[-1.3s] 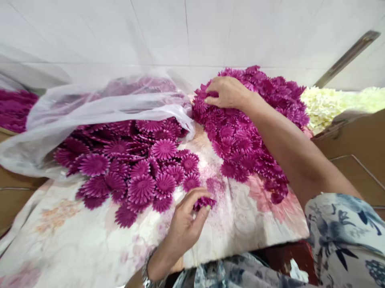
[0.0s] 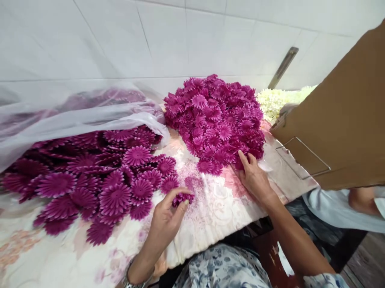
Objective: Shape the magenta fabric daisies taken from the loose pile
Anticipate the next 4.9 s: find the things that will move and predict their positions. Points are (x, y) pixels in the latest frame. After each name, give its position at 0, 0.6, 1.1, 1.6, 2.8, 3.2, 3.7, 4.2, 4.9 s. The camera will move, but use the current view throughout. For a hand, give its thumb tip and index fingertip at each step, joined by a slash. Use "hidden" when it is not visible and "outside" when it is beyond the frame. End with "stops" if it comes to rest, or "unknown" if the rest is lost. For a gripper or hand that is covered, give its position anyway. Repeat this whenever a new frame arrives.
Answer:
stack of magenta fabric daisies: (182, 198) (180, 199) (172, 199) (190, 206) (196, 216) (197, 213) (190, 215) (181, 217) (190, 217)
clump of magenta fabric daisies: (242, 162) (237, 109) hidden hidden hidden hidden hidden hidden hidden
left hand: (187, 199)/(190, 193) (184, 197)/(187, 192) (174, 199)/(173, 188) (187, 205)/(190, 194) (201, 222)/(196, 210) (202, 218)/(200, 201) (193, 217)/(195, 207) (179, 217)/(179, 207) (194, 219)/(192, 203)
right hand: (242, 169)/(240, 152) (236, 115)/(236, 111) (221, 131)/(222, 127) (193, 211)/(192, 204) (199, 220)/(201, 215) (199, 215)/(199, 214) (196, 210)/(197, 214) (217, 182)/(218, 183) (194, 213)/(194, 215)

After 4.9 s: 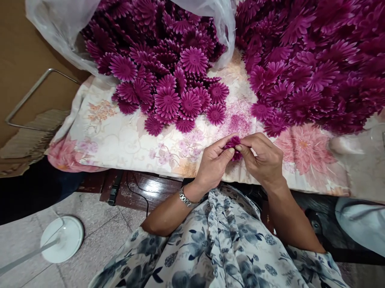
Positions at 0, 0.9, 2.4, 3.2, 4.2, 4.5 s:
left hand: (240, 148)/(240, 135) (238, 146)/(238, 134) (237, 148)/(238, 134) (238, 148)/(239, 135) (235, 151)/(238, 136) (230, 148)/(233, 134)
right hand: (238, 146)/(238, 147) (235, 144)/(234, 143) (233, 148)/(234, 149) (233, 149)/(234, 148) (239, 144)/(239, 146) (277, 127)/(282, 116)

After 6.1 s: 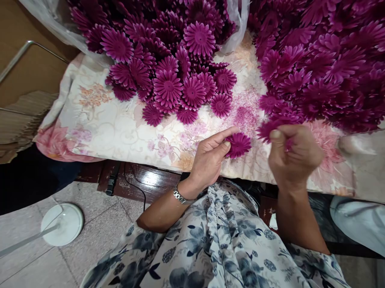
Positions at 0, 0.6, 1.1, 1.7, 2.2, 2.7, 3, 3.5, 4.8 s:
magenta fabric daisy: hidden hidden (276, 127) (307, 137) hidden hidden hidden hidden hidden
left hand: (238, 141)/(240, 128) (242, 148)/(246, 130) (233, 145)/(238, 130) (243, 145)/(246, 130) (232, 138)/(234, 126) (240, 147)/(243, 131) (233, 143)/(235, 130) (237, 146)/(242, 132) (231, 149)/(233, 129)
right hand: (280, 131)/(278, 131) (240, 147)/(240, 147) (284, 131)/(280, 131) (241, 145)/(241, 146) (303, 123)/(308, 111) (240, 145)/(240, 147) (285, 130)/(287, 124) (238, 146)/(238, 148) (298, 126)/(312, 110)

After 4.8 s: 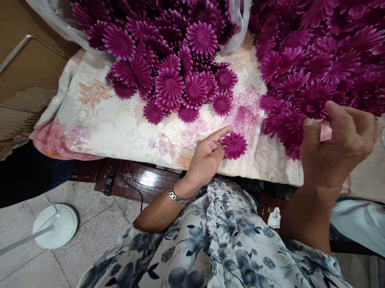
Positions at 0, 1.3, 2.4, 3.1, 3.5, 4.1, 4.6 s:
left hand: (232, 148)/(234, 127) (229, 153)/(235, 125) (231, 150)/(236, 123) (228, 151)/(235, 122) (229, 155)/(236, 123) (230, 151)/(239, 122) (234, 148)/(237, 122)
right hand: (297, 125)/(310, 110) (264, 135)/(264, 138) (244, 143)/(246, 141) (260, 137)/(264, 128) (266, 132)/(264, 135) (238, 142)/(238, 144) (242, 145)/(244, 141)

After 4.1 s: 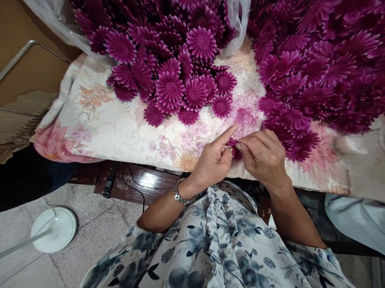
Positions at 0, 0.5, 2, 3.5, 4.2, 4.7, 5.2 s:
stack of magenta fabric daisies: (234, 148) (240, 144) (230, 143) (231, 140) (232, 146) (236, 144) (237, 143)
left hand: (230, 152)/(239, 124) (234, 150)/(237, 123) (233, 141)/(232, 130) (230, 140)/(224, 141) (236, 146)/(233, 135) (233, 144)/(228, 143) (234, 143)/(232, 143)
right hand: (238, 143)/(238, 145) (242, 146)/(244, 143) (238, 141)/(233, 140) (235, 143)/(238, 141) (238, 142)/(235, 142) (268, 134)/(265, 132) (242, 146)/(245, 132)

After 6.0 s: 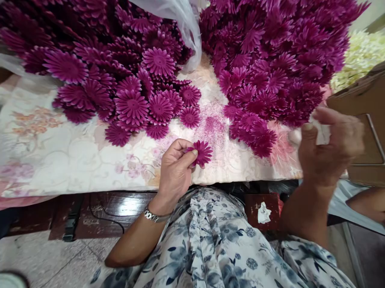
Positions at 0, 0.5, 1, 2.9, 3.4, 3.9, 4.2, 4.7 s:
stack of magenta fabric daisies: (200, 153) (200, 147) (204, 149) hidden hidden (194, 151) (194, 148) (193, 144)
left hand: (200, 150)/(192, 149) (202, 144)/(193, 144) (204, 144)/(203, 141) unknown
right hand: (299, 130)/(312, 114) (295, 132)/(303, 134) (250, 158)/(244, 142) (200, 133)/(186, 85) (182, 151)/(163, 98) (193, 129)/(180, 123) (193, 148)/(195, 144) (199, 150)/(200, 137)

